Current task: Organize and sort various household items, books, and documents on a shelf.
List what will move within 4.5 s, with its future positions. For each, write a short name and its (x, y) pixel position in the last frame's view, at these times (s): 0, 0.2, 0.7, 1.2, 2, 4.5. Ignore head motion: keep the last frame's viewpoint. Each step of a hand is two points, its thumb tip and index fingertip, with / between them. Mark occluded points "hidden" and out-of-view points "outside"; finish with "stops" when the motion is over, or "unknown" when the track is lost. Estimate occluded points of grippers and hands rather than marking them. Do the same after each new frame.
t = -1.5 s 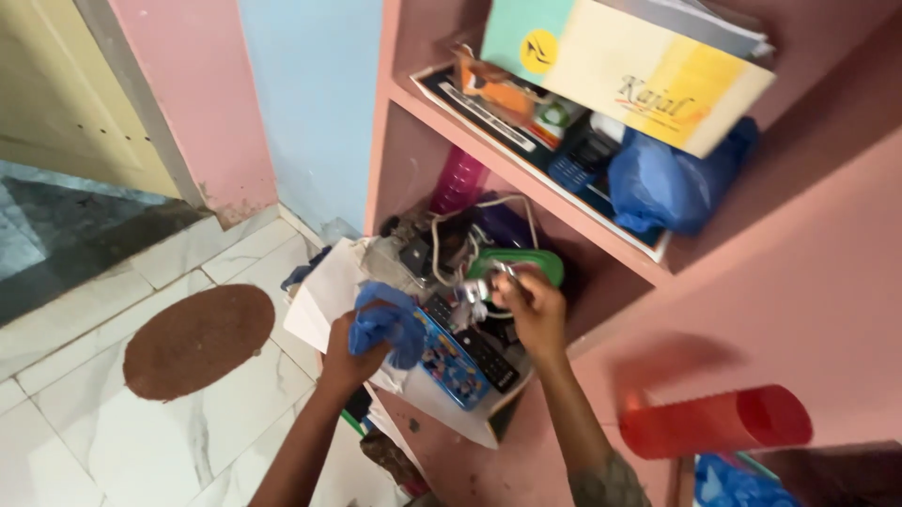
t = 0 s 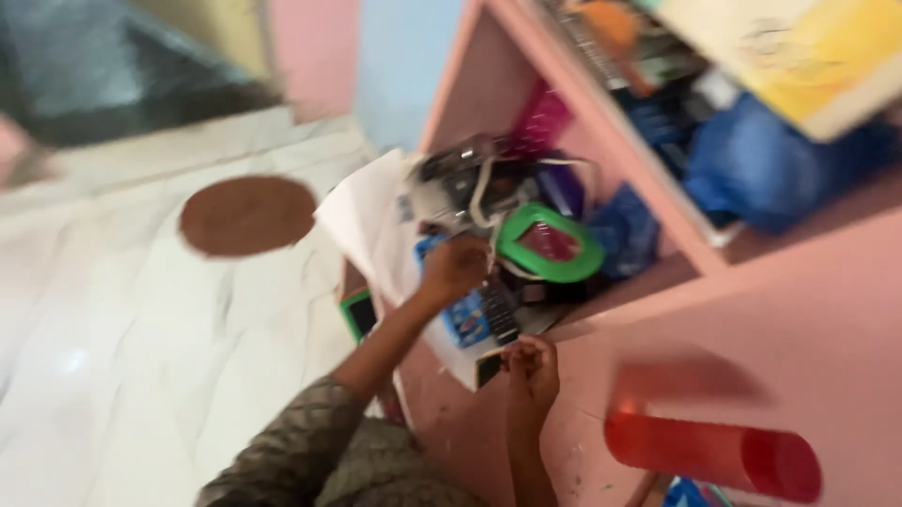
small shiny metal item: (516, 352) (450, 346) (255, 328) (257, 256) hidden hidden
left hand: (482, 270)/(486, 251) (323, 303)/(324, 296) (141, 330)/(147, 327) (173, 242)/(177, 242) (248, 202)/(247, 194) (280, 175)/(294, 166)
right hand: (514, 352)/(521, 337) (446, 342)/(449, 329) (246, 327)/(240, 325) (250, 256)/(247, 254) (285, 249)/(286, 250) unknown

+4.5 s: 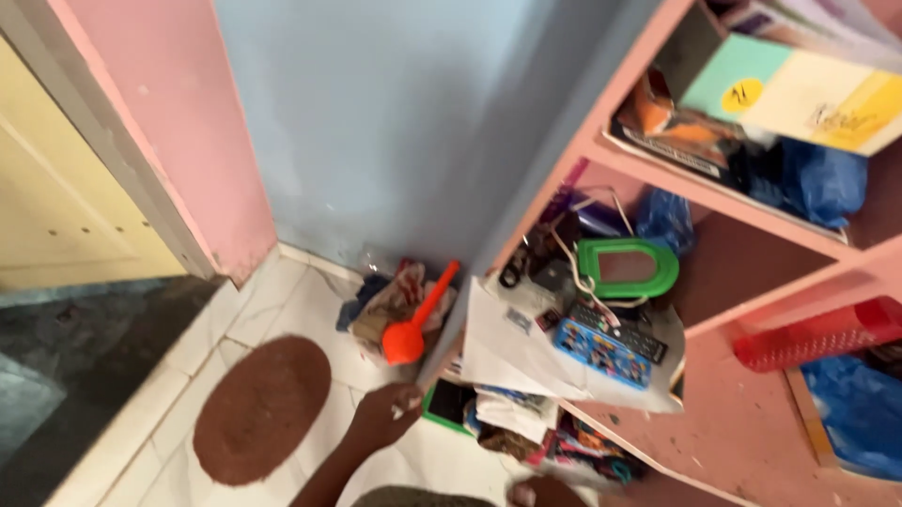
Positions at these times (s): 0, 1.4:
left hand: (422, 413)/(419, 392) outside

